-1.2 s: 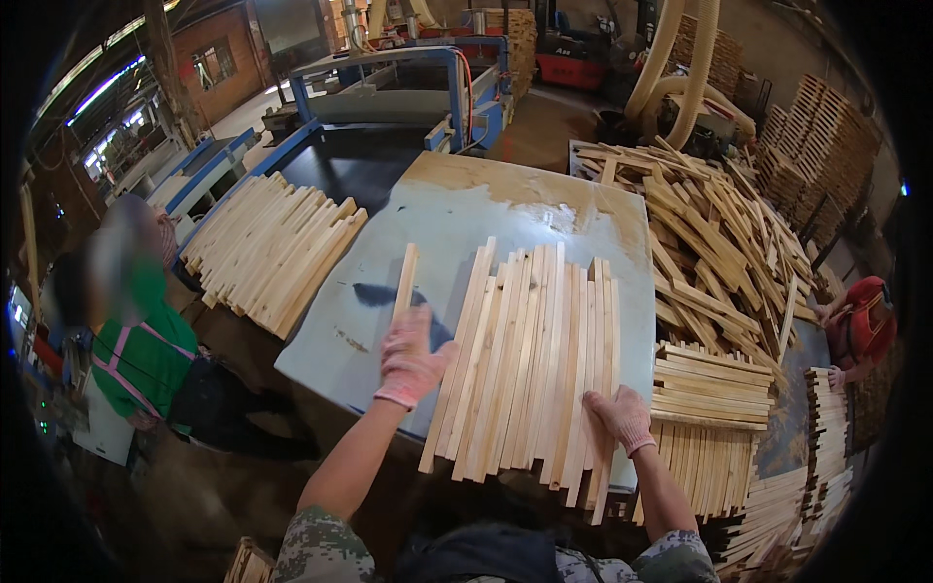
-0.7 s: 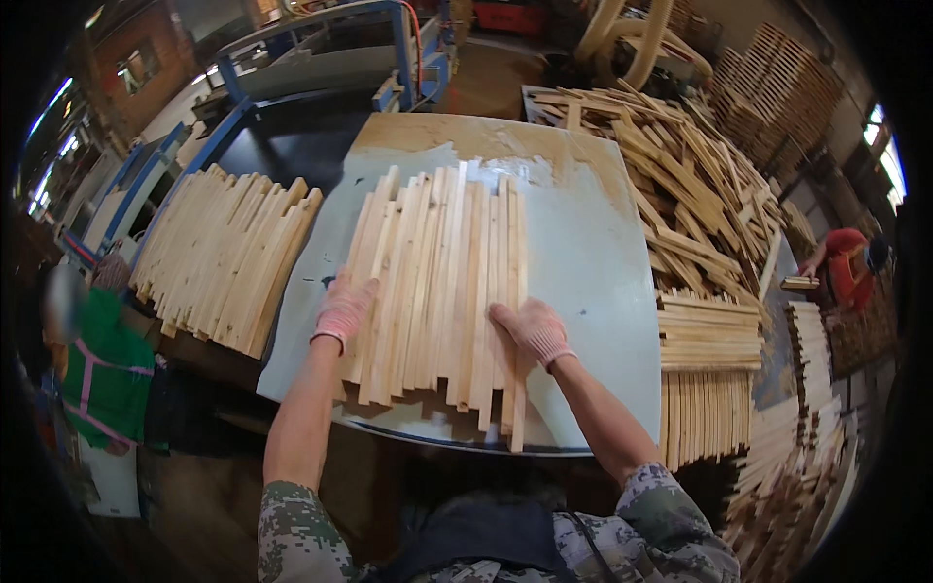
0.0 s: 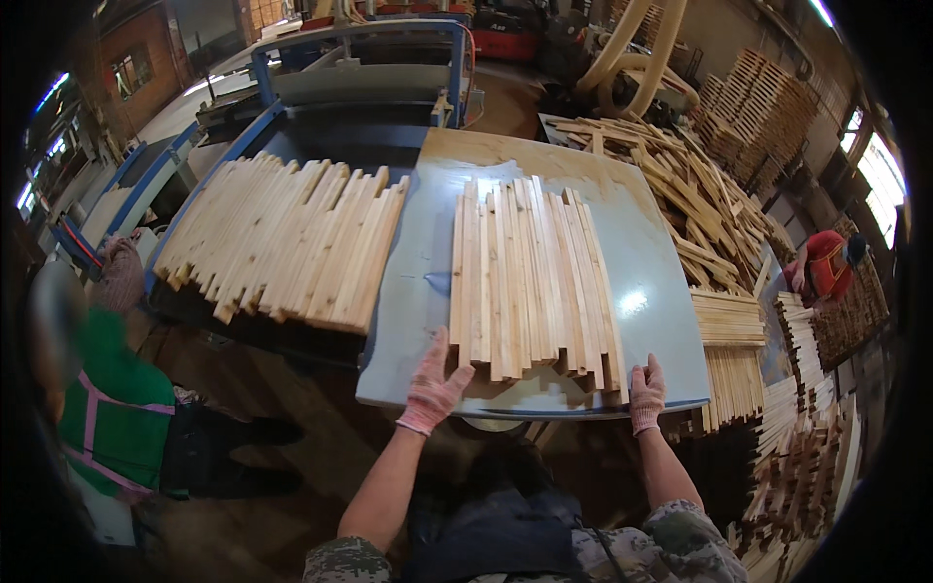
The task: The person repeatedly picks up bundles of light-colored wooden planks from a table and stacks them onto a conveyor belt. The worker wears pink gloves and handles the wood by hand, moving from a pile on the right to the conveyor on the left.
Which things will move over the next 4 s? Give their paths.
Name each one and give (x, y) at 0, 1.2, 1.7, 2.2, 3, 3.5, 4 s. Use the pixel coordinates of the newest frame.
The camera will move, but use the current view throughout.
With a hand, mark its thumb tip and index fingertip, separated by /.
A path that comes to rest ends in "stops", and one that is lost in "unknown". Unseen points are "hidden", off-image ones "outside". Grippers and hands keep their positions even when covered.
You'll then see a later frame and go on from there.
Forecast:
left hand: (472, 370)/(442, 330) (442, 370)/(425, 338) (430, 489)/(427, 494) (437, 507)/(432, 513) (520, 465)/(512, 464) (500, 453)/(492, 447) (520, 424)/(510, 418)
right hand: (638, 368)/(652, 356) (627, 364)/(642, 350) (624, 371)/(640, 357) (569, 552)/(566, 554) (540, 515)/(530, 515) (549, 503)/(537, 502) (582, 500)/(575, 497)

